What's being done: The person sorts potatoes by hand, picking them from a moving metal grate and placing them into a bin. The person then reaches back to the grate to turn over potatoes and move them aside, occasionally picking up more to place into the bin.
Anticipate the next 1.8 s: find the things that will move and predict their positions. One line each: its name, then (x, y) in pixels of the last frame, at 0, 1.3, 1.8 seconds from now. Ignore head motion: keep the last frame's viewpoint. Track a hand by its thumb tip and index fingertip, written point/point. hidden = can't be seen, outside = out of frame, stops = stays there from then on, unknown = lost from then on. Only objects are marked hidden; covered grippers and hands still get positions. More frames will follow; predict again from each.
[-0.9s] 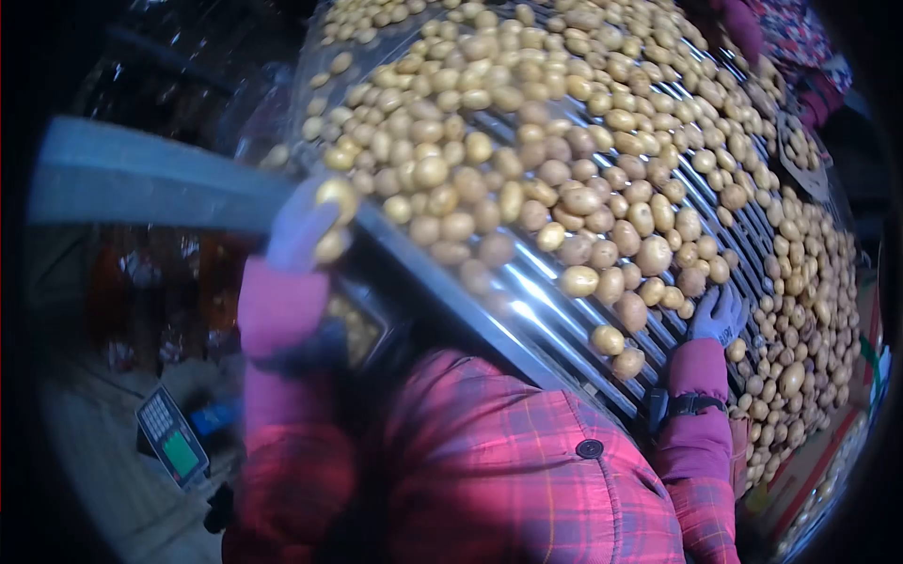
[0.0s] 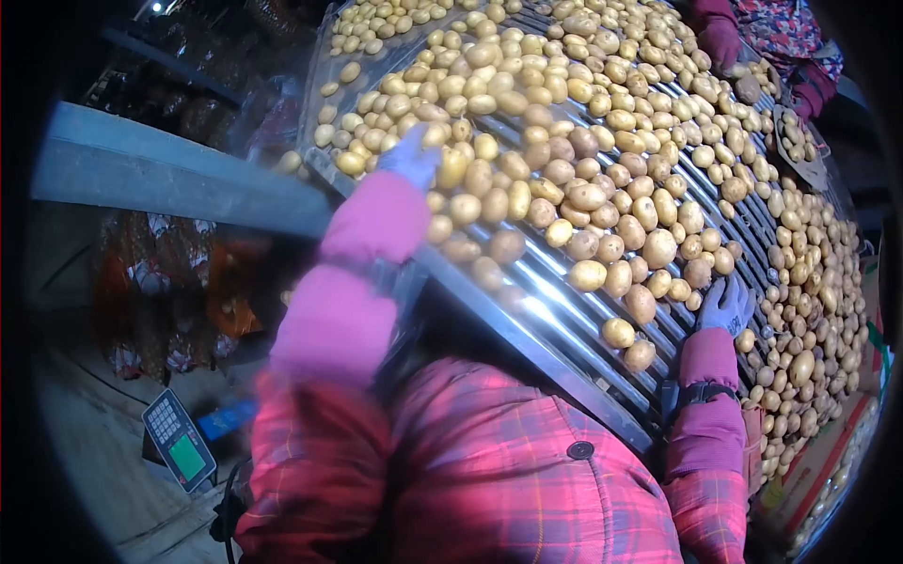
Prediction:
oblong yellow potato: (451, 166) (487, 164) (523, 225)
left hand: (439, 151)/(429, 132) (489, 149)/(491, 148) (499, 187)/(535, 196)

